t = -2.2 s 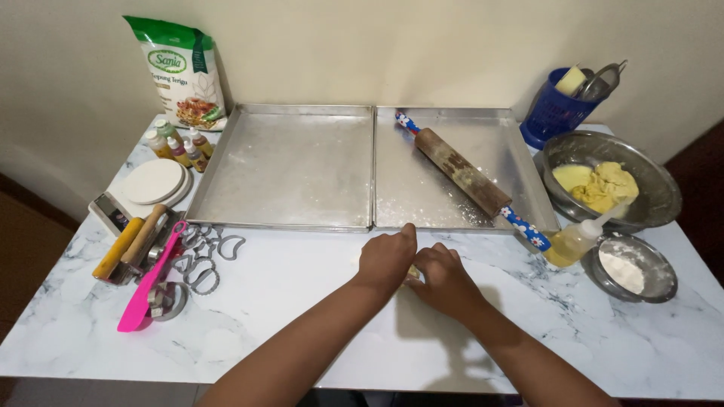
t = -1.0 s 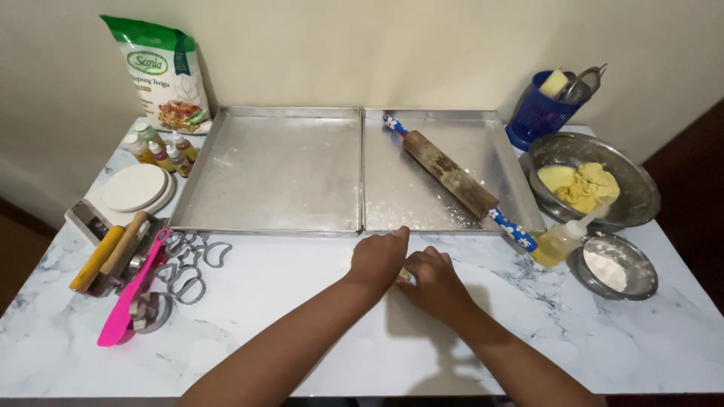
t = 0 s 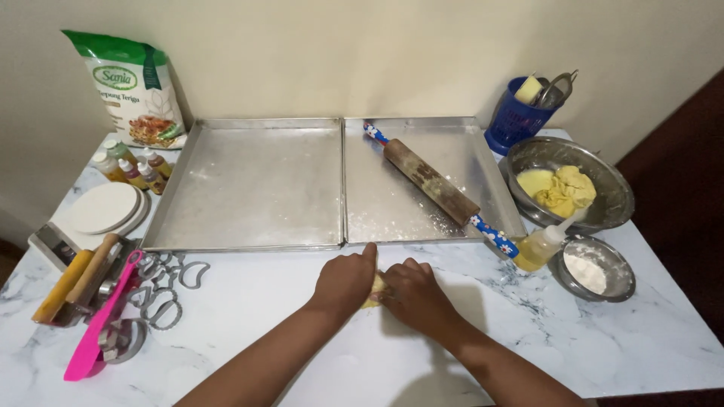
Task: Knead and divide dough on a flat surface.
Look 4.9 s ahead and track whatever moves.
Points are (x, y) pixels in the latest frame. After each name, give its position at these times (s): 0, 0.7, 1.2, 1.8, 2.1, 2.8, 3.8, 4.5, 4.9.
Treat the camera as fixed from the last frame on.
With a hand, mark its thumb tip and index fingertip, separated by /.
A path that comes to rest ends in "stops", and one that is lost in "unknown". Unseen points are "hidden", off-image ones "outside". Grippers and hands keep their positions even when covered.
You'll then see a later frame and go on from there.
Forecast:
yellow dough piece: (379, 287) (389, 291) (390, 291) (389, 289) (387, 287) (386, 290) (375, 285) (420, 282) (417, 285)
left hand: (367, 277)/(363, 261) (376, 268)/(375, 258) (381, 271)/(381, 256) (375, 276)/(375, 268) (375, 291)/(369, 267) (372, 268)/(372, 258) (298, 235)/(306, 232) stops
right hand: (381, 303)/(379, 280) (383, 300)/(382, 284) (384, 300)/(382, 284) (384, 297)/(385, 284) (383, 300)/(380, 278) (380, 299)/(381, 279) (385, 302)/(383, 275) (415, 289)/(405, 262) (414, 297)/(416, 274)

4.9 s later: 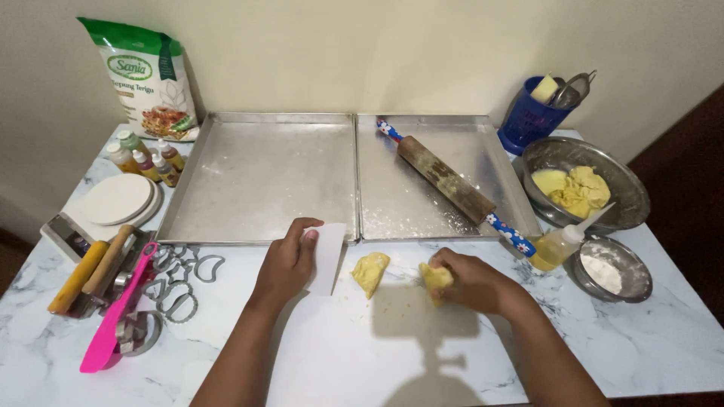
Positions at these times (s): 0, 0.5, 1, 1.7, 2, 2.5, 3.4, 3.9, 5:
yellow dough piece: (436, 280) (417, 257) (422, 256) (424, 266) (410, 269) (411, 281) (415, 283) (428, 276) (403, 320)
right hand: (433, 292)/(434, 270) (411, 276)/(415, 245) (423, 269)/(423, 241) (423, 272)/(419, 253) (416, 276)/(405, 266) (418, 286)/(414, 284) (420, 298)/(409, 278) (425, 288)/(412, 271) (412, 326)/(396, 317)

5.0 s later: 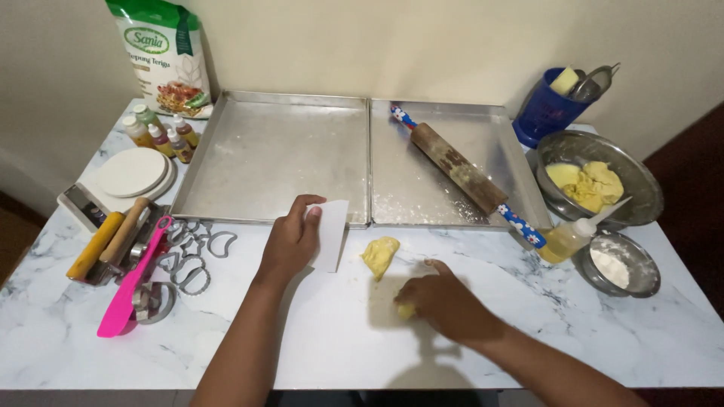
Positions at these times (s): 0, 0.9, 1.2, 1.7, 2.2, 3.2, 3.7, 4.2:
yellow dough piece: (407, 308) (408, 275) (395, 290) (376, 311) (423, 247) (432, 244) (416, 261) (420, 289)
right hand: (416, 314)/(400, 304) (409, 291)/(394, 274) (410, 289)/(391, 281) (386, 307)/(368, 304) (421, 248)/(420, 232) (466, 219)/(418, 223) (407, 279)/(405, 244) (398, 279)/(396, 247)

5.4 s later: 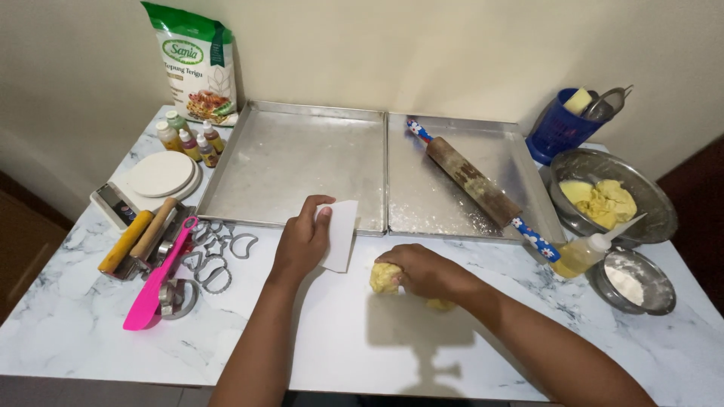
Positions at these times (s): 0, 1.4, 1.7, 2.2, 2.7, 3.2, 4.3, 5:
yellow dough piece: (386, 277) (381, 280) (381, 283) (374, 286) (385, 273) (377, 273) (375, 275) (369, 280)
right hand: (393, 277)/(375, 264) (395, 296)/(375, 273) (384, 282)/(384, 281) (375, 300)/(360, 270) (388, 272)/(374, 261) (379, 276)/(371, 266) (391, 281)/(367, 272) (363, 294)/(370, 270)

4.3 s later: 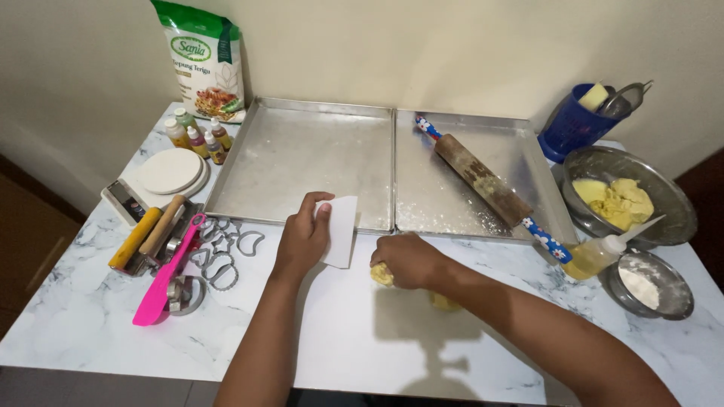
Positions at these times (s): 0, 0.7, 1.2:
right hand: (398, 279)/(375, 270) (370, 293)/(377, 269) (395, 296)/(380, 275)

